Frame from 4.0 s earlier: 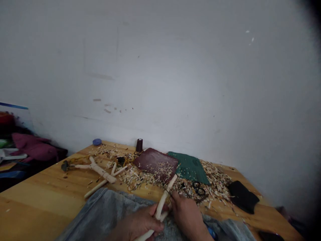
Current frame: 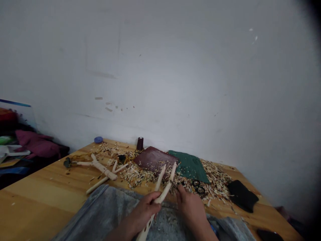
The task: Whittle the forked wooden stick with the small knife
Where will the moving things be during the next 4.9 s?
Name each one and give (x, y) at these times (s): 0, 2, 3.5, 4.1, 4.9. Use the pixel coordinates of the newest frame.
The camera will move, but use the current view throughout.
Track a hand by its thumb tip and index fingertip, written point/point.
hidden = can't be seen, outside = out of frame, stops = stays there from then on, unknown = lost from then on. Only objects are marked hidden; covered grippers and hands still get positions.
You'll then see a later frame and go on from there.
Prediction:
small knife with blue handle: (175, 186) (167, 193) (174, 188) stops
left hand: (160, 208)/(165, 197) (156, 207)/(158, 197) (157, 207)/(158, 206) (158, 208)/(160, 200) unknown
right hand: (178, 193)/(177, 195) (171, 200)/(169, 201) (176, 193)/(174, 194) (175, 195)/(172, 195) (176, 196)/(173, 197)

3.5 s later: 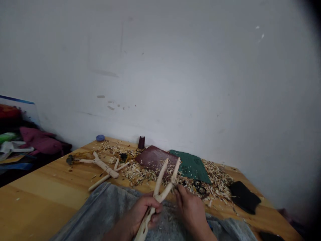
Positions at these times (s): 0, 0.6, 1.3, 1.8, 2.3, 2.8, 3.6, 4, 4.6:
forked wooden stick: (157, 199) (156, 198) (156, 197) (156, 196) (155, 194) (154, 193) (158, 196) stops
small knife with blue handle: (175, 187) (173, 189) (174, 188) (170, 192) (164, 196) (164, 195) (174, 188) (172, 190) (174, 188)
left hand: (159, 206)/(160, 205) (160, 207)/(162, 199) unknown
right hand: (177, 192)/(175, 193) (176, 195)/(173, 195) (177, 195)/(175, 196) (174, 197)/(172, 199) (169, 202)/(168, 203) (169, 200)/(168, 203) (177, 194)/(175, 196) stops

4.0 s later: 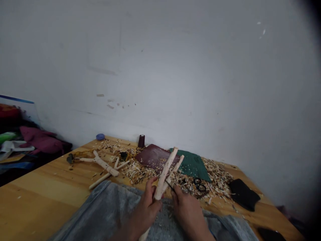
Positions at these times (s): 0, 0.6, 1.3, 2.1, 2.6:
small knife with blue handle: (172, 187) (174, 186) (166, 193) (166, 193) (209, 234)
right hand: (175, 194)/(173, 194) (177, 192)/(175, 194) (171, 198)/(169, 201) (173, 199)/(170, 202) (177, 203)/(172, 201)

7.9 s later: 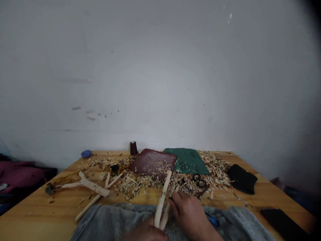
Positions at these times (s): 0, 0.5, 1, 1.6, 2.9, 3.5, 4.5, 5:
small knife with blue handle: (169, 197) (169, 196) (170, 195) (170, 197) (169, 198) (164, 207) (163, 210) (165, 205)
right hand: (173, 203)/(172, 205) (174, 200)/(174, 203) (174, 202)/(173, 203) (173, 203)/(172, 204) (174, 203)/(173, 205) (168, 212)/(167, 213) (167, 211)/(166, 212) (170, 208)/(169, 209)

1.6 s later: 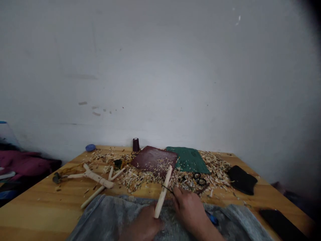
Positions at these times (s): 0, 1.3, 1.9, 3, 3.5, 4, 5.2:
small knife with blue handle: (171, 191) (170, 192) (165, 199) (164, 202) (165, 198) (166, 196) (178, 181)
left hand: (159, 225)/(165, 212) (160, 225)/(162, 214) (156, 218)/(159, 208) unknown
right hand: (173, 196)/(173, 198) (174, 196)/(173, 198) (169, 204)/(168, 205) (168, 204)/(167, 204) (170, 201)/(169, 202) (171, 199)/(170, 200) (180, 188)/(181, 191)

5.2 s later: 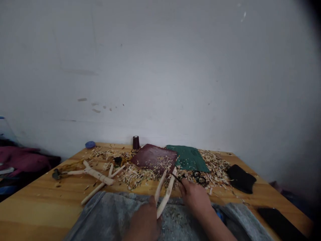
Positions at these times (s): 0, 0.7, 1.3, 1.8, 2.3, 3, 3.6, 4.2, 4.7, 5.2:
small knife with blue handle: (178, 179) (168, 193) (174, 186) (178, 181) (178, 181) (172, 187) (171, 188) (172, 187) (173, 188) (173, 185)
left hand: (157, 218)/(155, 204) (156, 219)/(156, 207) (164, 225)/(167, 215) unknown
right hand: (180, 186)/(180, 189) (173, 196)/(171, 196) (176, 189)/(176, 191) (179, 185)/(179, 189) (180, 185)/(180, 188) (176, 190)/(175, 191) (175, 192)/(174, 191) (175, 192)/(173, 192) (176, 191)/(176, 192) (177, 190)/(176, 190)

